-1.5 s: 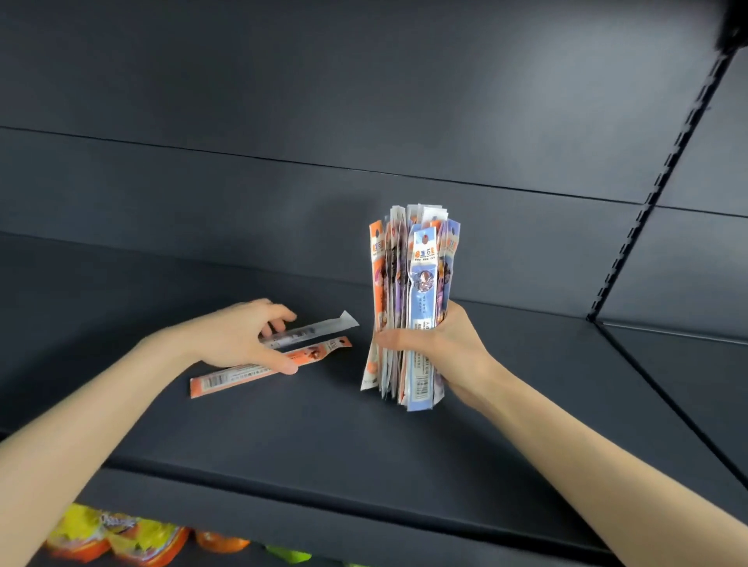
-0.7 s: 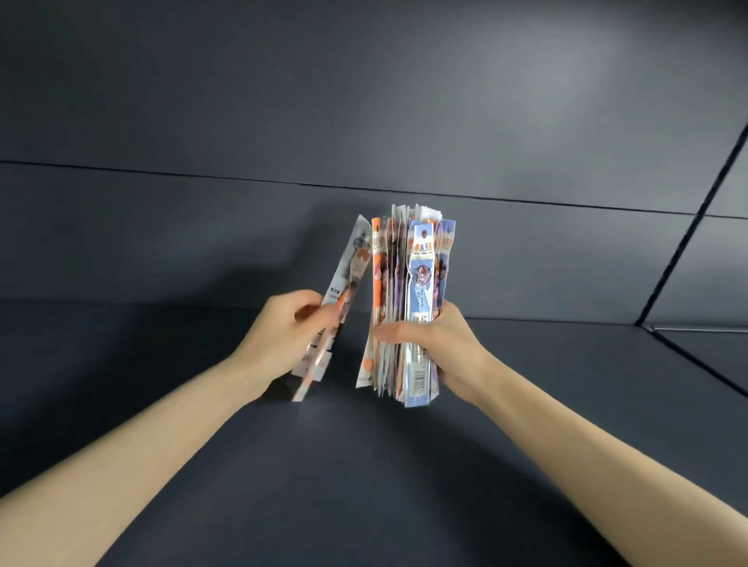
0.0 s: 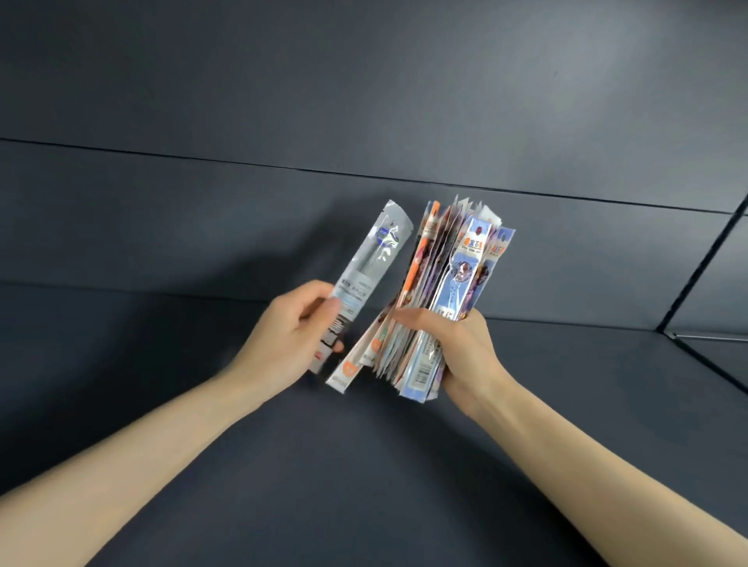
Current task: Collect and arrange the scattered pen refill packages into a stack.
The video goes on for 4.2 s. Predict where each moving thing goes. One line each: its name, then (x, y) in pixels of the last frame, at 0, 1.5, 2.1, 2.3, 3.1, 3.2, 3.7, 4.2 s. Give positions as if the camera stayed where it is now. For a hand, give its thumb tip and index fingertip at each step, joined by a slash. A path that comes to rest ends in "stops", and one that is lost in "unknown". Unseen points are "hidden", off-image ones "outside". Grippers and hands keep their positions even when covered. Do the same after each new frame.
bundle of pen refill packages: (439, 299) (438, 293) (430, 296) (424, 296) (385, 316) (381, 321) (373, 317) (374, 313)
silver pen refill package: (360, 283) (342, 333) (362, 305) (346, 319) hidden hidden hidden hidden
orange pen refill package: hidden (364, 302) (365, 284) (348, 287) hidden hidden hidden hidden
left hand: (337, 302)/(354, 306) (364, 332)/(374, 319) (375, 312)/(379, 297) (382, 318)/(387, 294) (393, 318)/(376, 271) (404, 327)/(382, 273) (397, 323)/(401, 284) (401, 334)/(397, 283)
right hand: (393, 318)/(401, 295) (390, 317)/(398, 282) (386, 323)/(381, 282) (381, 325)/(382, 286) (362, 353)/(369, 292) (358, 367)/(366, 297) (344, 352)/(366, 293) (350, 379)/(358, 303)

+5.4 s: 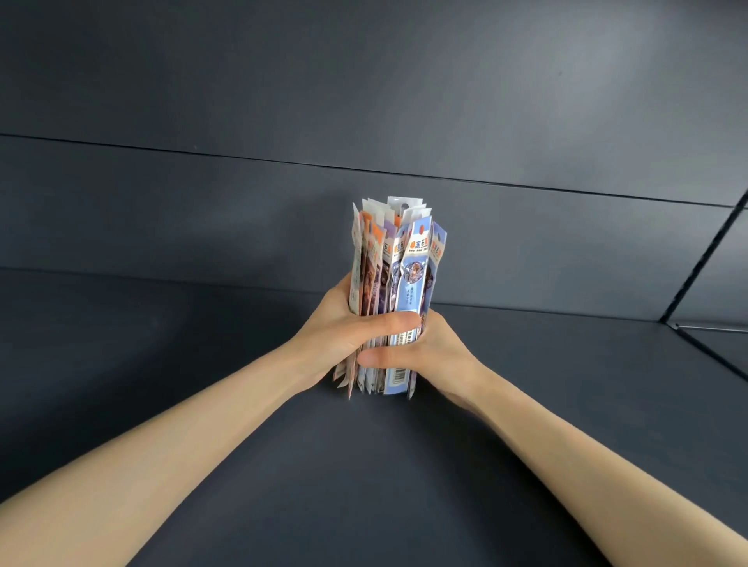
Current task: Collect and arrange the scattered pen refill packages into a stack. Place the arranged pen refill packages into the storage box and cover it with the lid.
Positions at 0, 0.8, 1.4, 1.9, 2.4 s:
bundle of pen refill packages: (390, 297) (445, 296) outside outside outside
left hand: (423, 323)/(407, 271) (481, 294)/(479, 276) outside outside outside
right hand: (358, 357)/(359, 307) (415, 341)/(409, 304) outside outside outside

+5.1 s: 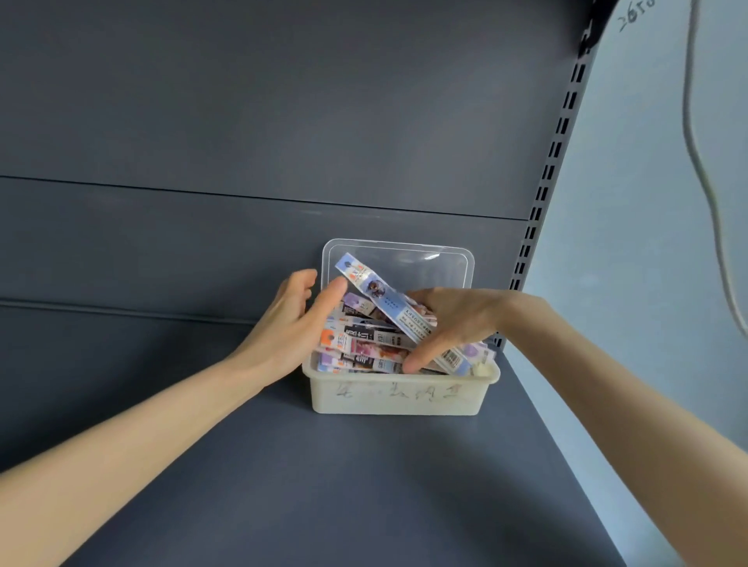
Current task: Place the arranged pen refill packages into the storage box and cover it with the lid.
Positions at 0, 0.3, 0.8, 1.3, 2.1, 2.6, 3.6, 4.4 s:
bundle of pen refill packages: (395, 334) (391, 348) (395, 347) (392, 349) (392, 349) (389, 343) stops
clear plastic lid: (397, 278) (397, 278) (397, 278) (397, 278) (397, 278) (397, 278) (396, 330) (392, 330)
left hand: (340, 276)/(328, 265) (348, 274)/(364, 280) (379, 340)/(380, 319) (380, 350)/(381, 325) (373, 323)/(369, 326) (352, 287)/(345, 287) (336, 311)/(340, 304) (324, 338)/(325, 309)
right hand: (400, 372)/(389, 322) (386, 338)/(386, 306) (405, 338)/(392, 329) (404, 329)/(385, 310) (405, 340)/(394, 311) (432, 309)/(431, 291) (464, 316)/(470, 321) (451, 344)/(450, 323)

